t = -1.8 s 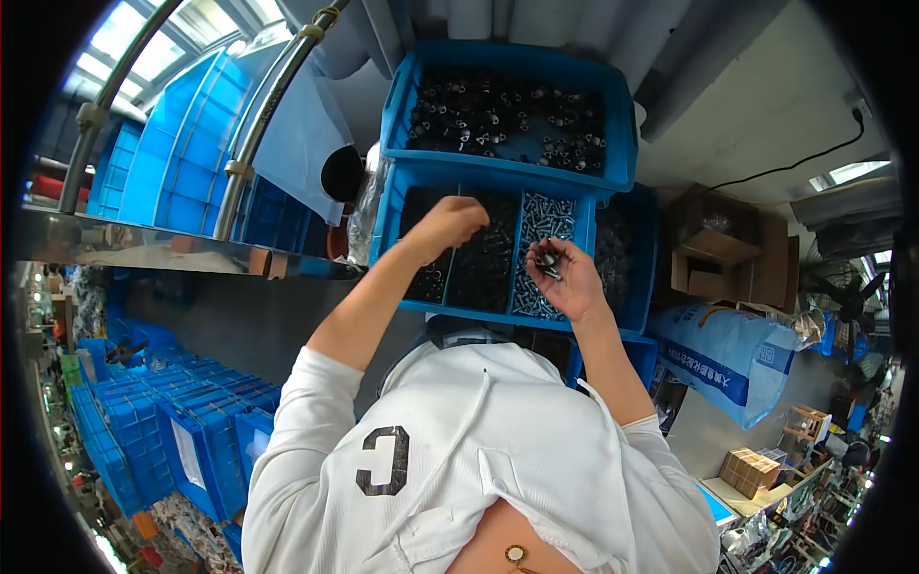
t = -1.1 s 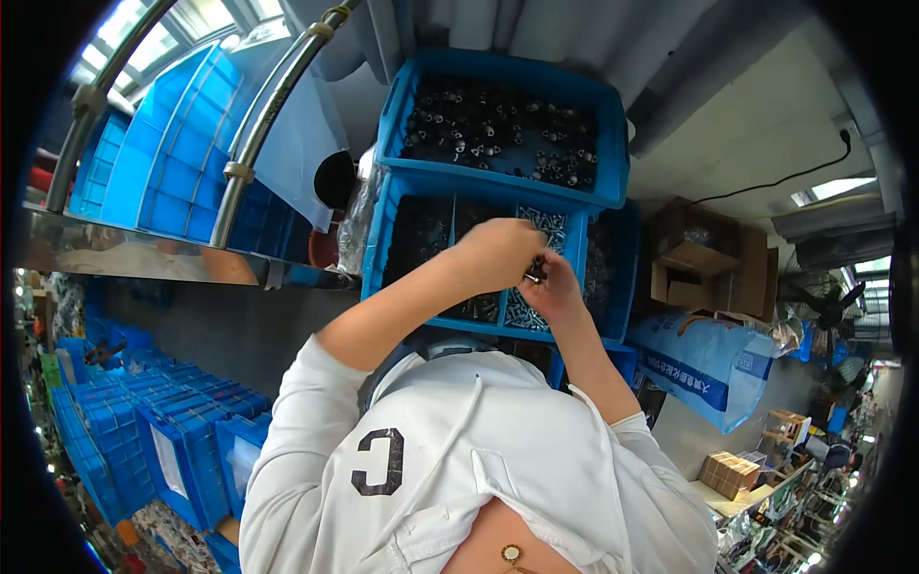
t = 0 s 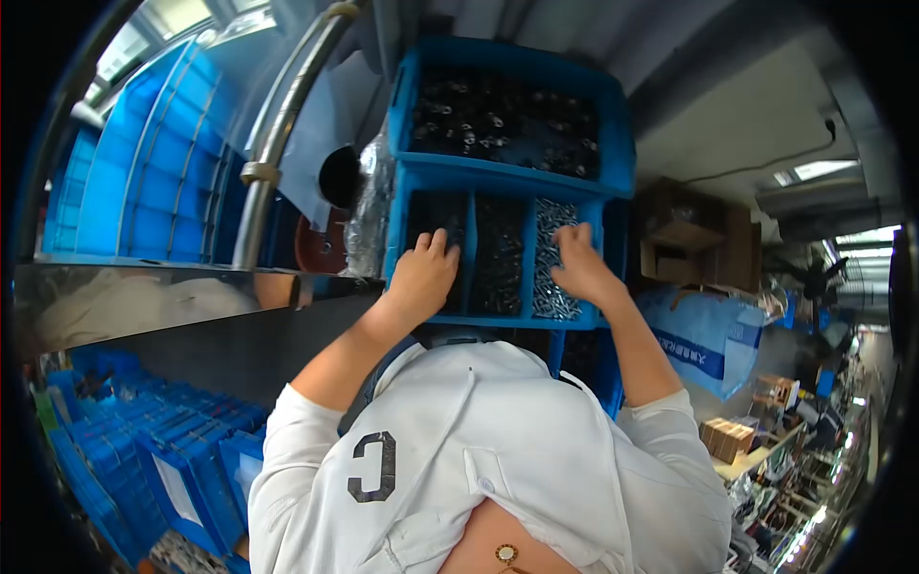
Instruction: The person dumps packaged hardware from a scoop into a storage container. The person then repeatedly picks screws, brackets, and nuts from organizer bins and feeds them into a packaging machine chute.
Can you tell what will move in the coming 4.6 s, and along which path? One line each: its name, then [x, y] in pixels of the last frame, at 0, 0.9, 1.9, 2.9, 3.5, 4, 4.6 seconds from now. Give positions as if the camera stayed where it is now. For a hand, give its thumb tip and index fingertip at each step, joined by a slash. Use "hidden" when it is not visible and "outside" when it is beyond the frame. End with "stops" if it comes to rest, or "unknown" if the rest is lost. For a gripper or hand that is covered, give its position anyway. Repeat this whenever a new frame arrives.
handful of screws and black brackets: hidden [563, 245] [609, 180] [586, 229] [540, 230] hidden hidden
left hand: [443, 267]/[451, 253] [447, 272]/[448, 267] [453, 269]/[458, 269] [493, 229]/[492, 227] [521, 233]/[529, 224] [345, 324]/[350, 276] [443, 242]/[447, 222]
right hand: [559, 263]/[560, 238] [561, 254]/[560, 252] [602, 162]/[593, 173] [596, 210]/[587, 213] [547, 204]/[532, 203] [355, 164]/[348, 158] [546, 241]/[551, 215]

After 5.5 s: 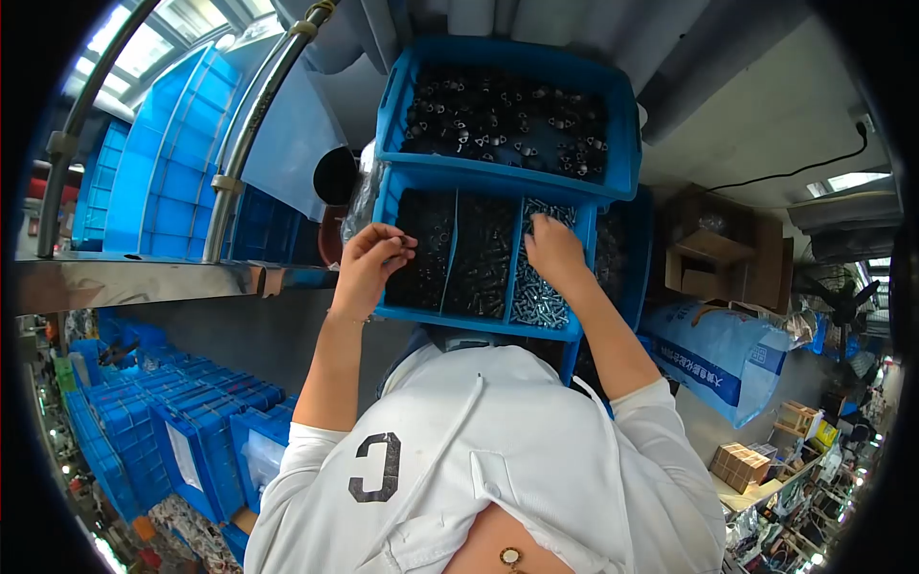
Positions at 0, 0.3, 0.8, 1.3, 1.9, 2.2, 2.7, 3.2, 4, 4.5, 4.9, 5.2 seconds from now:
handful of screws and black brackets: hidden [538, 235] [548, 212] [561, 184] [531, 247] [382, 164] hidden hidden hidden hidden hidden hidden
handful of screws and black brackets: hidden hidden hidden hidden hidden hidden hidden hidden [532, 257] [553, 223] [571, 193] [585, 170]
left hand: [401, 241]/[406, 237] [478, 218]/[479, 214] [478, 217]/[477, 215] [484, 234]/[477, 217] [424, 292]/[426, 280] [347, 325]/[343, 301] [345, 306]/[335, 270] [419, 263]/[421, 261] [418, 258]/[423, 258] [473, 261]/[474, 257] [481, 257]/[479, 256] [483, 257]/[483, 248]
right hand: [533, 234]/[539, 218] [537, 238]/[544, 229] [517, 137]/[527, 139] [553, 158]/[552, 178] [539, 222]/[525, 225] [375, 140]/[365, 155] [451, 145]/[448, 132] [531, 282]/[523, 259] [537, 262]/[530, 251] [575, 192]/[581, 214] [559, 137]/[573, 137] [583, 155]/[575, 159]

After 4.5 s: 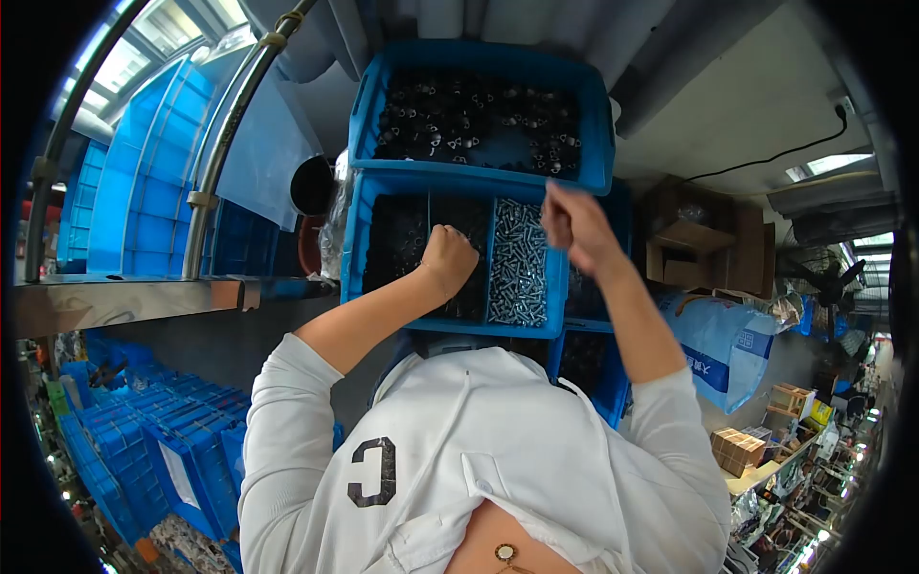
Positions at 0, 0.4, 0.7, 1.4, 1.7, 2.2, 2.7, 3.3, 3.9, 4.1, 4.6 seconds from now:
handful of screws and black brackets: [527, 222] [544, 191] [556, 167] [448, 216] hidden hidden hidden hidden hidden hidden hidden
handful of screws and black brackets: hidden hidden hidden hidden hidden hidden hidden [565, 253] [539, 233] [531, 226] [509, 210]
left hand: [450, 263]/[450, 259] [457, 259]/[456, 258] [459, 259]/[458, 251] [365, 293]/[366, 276] [317, 327]/[312, 277] [356, 288]/[359, 264] [405, 238]/[407, 232] [378, 265]/[383, 276] [449, 223]/[448, 221] [449, 221]/[448, 220] [468, 233]/[471, 223]
right hand: [547, 189]/[554, 211] [532, 135]/[546, 135] [554, 152]/[547, 156] [456, 191]/[435, 196] [301, 165]/[301, 167] [523, 235]/[524, 212] [521, 242]/[510, 227] [568, 244]/[554, 234] [533, 146]/[542, 145] [525, 144]/[537, 139] [520, 194]/[500, 194]

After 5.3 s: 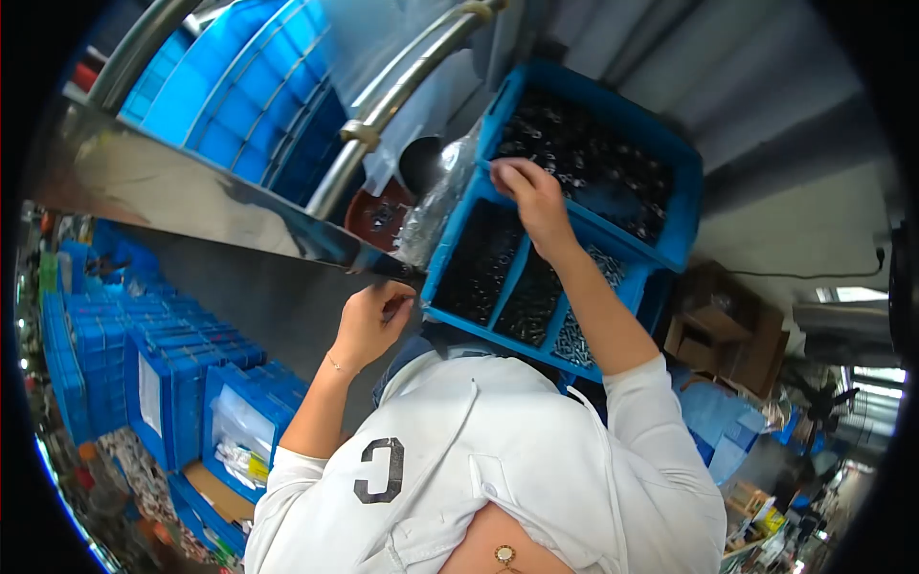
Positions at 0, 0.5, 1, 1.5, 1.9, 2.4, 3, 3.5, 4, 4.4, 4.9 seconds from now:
handful of screws and black brackets: hidden hidden hidden [593, 302] [610, 285] [631, 263] [656, 234] [583, 300] hidden hidden hidden
left hand: [409, 304]/[412, 291] [392, 302]/[402, 257] [487, 272]/[501, 262] [487, 275]/[492, 269] [491, 259]/[496, 263] [529, 281]/[527, 280] [569, 284]/[564, 268] [569, 302]/[585, 292] [403, 311]/[410, 292] [390, 304]/[403, 256] [494, 276]/[514, 272]
right hand: [508, 172]/[496, 172] [553, 166]/[554, 149] [581, 315]/[581, 293] [589, 304]/[589, 296] [575, 309]/[578, 304] [669, 218]/[662, 228] [656, 217]/[644, 221] [597, 280]/[584, 276] [447, 116]/[432, 133] [582, 187]/[567, 180] [579, 321]/[576, 302]

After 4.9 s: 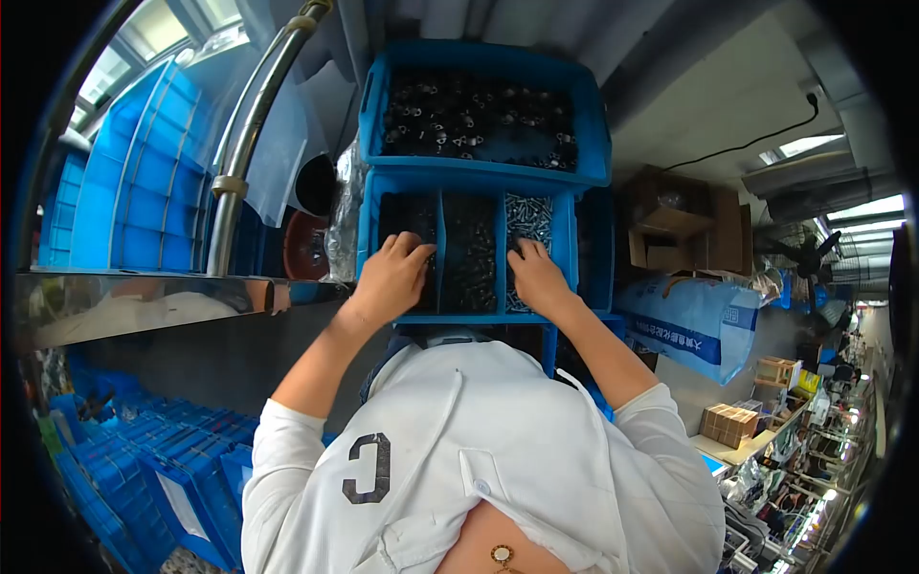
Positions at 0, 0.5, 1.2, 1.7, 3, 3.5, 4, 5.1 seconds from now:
handful of screws and black brackets: hidden hidden hidden [561, 236] hidden [529, 200] [481, 206] hidden
small bunch of black screws: hidden hidden hidden hidden [438, 291] [464, 225] hidden hidden
left hand: [415, 261]/[432, 249] [411, 263]/[416, 247] [419, 249]/[431, 248] [453, 278]/[452, 279] [449, 300]/[440, 285] [471, 235]/[465, 218] [427, 275]/[427, 252] [416, 274]/[418, 271]
right hand: [523, 271]/[512, 253] [520, 271]/[511, 260] [516, 268]/[513, 263] [566, 230]/[555, 228] [548, 131]/[553, 129] [532, 176]/[516, 183] [483, 182]/[473, 185] [521, 268]/[513, 245]

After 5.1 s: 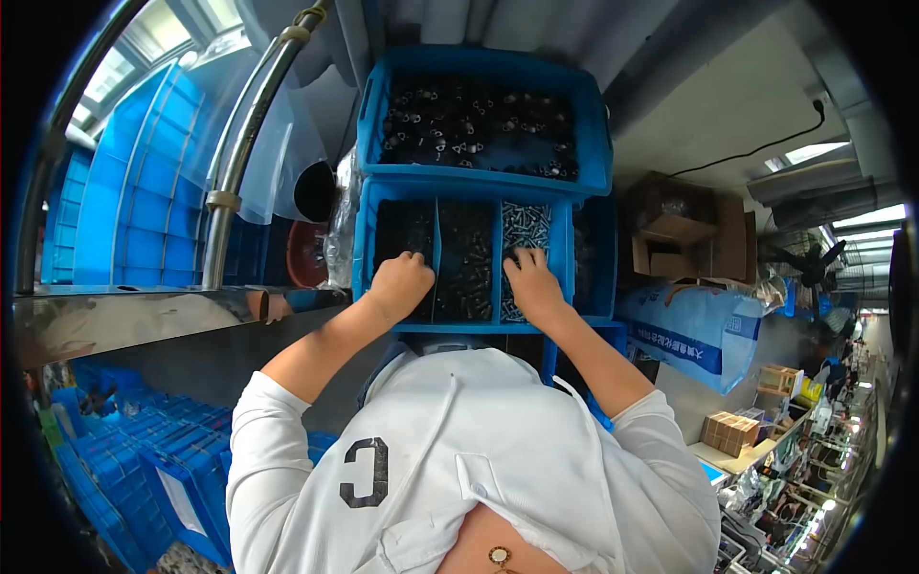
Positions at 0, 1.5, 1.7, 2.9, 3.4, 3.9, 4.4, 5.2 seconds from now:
left hand: [413, 282]/[414, 279] [453, 272]/[450, 270] [453, 272]/[451, 272] [463, 279]/[474, 259] [330, 335]/[326, 289] [402, 282]/[410, 260] [413, 284]/[406, 278] [397, 277]/[399, 278]
right hand: [518, 277]/[510, 255] [566, 147]/[562, 139] [557, 154]/[559, 149] [511, 228]/[497, 230] [294, 196]/[300, 172] [523, 251]/[521, 219] [522, 260]/[514, 249] [545, 154]/[551, 172]

